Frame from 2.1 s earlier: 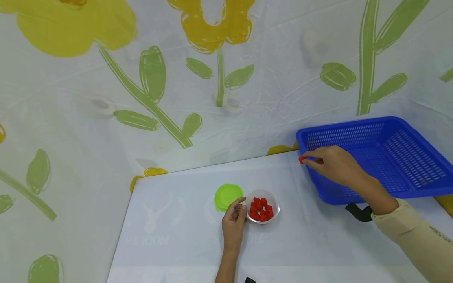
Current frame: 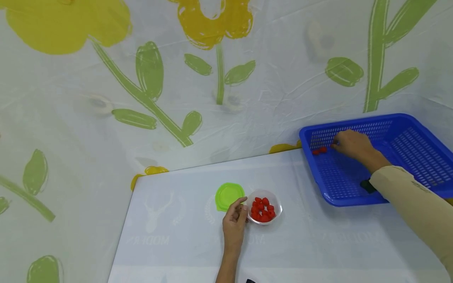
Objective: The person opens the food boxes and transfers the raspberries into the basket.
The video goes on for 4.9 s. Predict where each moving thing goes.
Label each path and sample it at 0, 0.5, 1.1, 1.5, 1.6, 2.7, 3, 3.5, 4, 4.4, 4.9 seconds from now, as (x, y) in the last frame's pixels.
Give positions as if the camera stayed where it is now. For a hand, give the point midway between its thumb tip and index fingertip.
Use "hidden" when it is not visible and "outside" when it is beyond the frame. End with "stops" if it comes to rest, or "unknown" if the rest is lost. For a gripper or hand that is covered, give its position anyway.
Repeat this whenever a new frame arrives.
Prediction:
right hand: (333, 148) (335, 151) (329, 145) (320, 148) (317, 150) (277, 198) (272, 207) (270, 219) (271, 216) stops

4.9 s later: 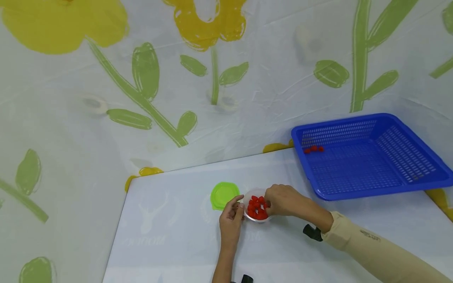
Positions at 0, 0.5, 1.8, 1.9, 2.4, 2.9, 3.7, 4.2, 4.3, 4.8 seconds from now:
red raspberry: hidden (267, 195) (313, 145) (317, 143) (325, 141) (328, 142) (326, 146) stops
right hand: (267, 213) (267, 200) (315, 146) (318, 145) (328, 142) (330, 144) (328, 147) (328, 144) (328, 143) (318, 147)

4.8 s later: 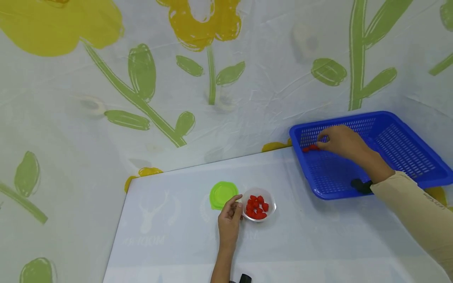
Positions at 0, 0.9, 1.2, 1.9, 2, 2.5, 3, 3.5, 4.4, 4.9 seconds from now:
red raspberry: (253, 198) (253, 198) (253, 198) (253, 198) (253, 198) (252, 198) (254, 198) (264, 187) (306, 153) (318, 143)
right hand: (316, 145) (279, 183) (270, 195) (256, 202) (255, 202) (256, 203) (258, 204) (266, 191) (308, 159) (320, 146)

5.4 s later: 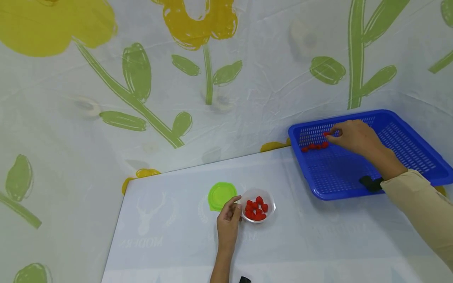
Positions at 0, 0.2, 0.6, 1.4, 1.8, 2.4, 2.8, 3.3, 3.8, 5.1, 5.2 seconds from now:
red raspberry: (327, 134) (328, 134) (330, 136) (332, 142) hidden hidden hidden hidden (332, 145) stops
right hand: (329, 137) (331, 137) (334, 140) (337, 143) (336, 146) (333, 144) (325, 140) (312, 151) (293, 170) (260, 206) (259, 206)

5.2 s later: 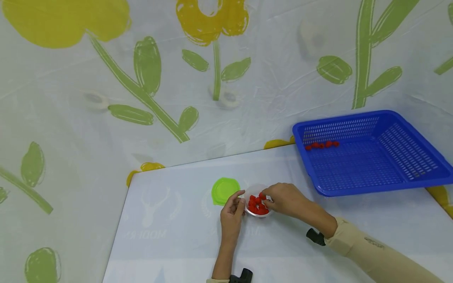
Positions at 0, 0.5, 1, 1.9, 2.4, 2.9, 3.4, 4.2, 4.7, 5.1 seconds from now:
red raspberry: (262, 196) (260, 198) (261, 197) (261, 193) (273, 180) (295, 163) (313, 148) (333, 132) (340, 129) (344, 129)
right hand: (262, 202) (262, 204) (260, 204) (261, 197) (275, 185) (297, 167) (316, 152) (336, 134) (344, 130) (347, 132)

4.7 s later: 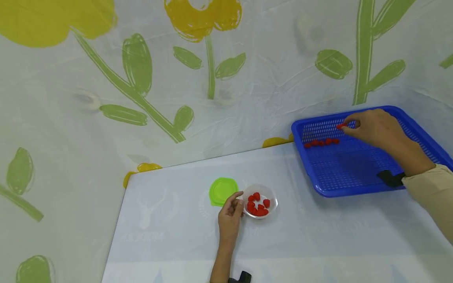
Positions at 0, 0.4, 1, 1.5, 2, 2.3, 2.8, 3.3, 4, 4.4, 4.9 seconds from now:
red raspberry: (340, 127) (344, 127) (342, 134) (341, 136) (342, 139) (343, 139) stops
right hand: (344, 128) (348, 130) (345, 137) (346, 137) (345, 140) (346, 140) (340, 135) (315, 152) (289, 177) (279, 188) (272, 198)

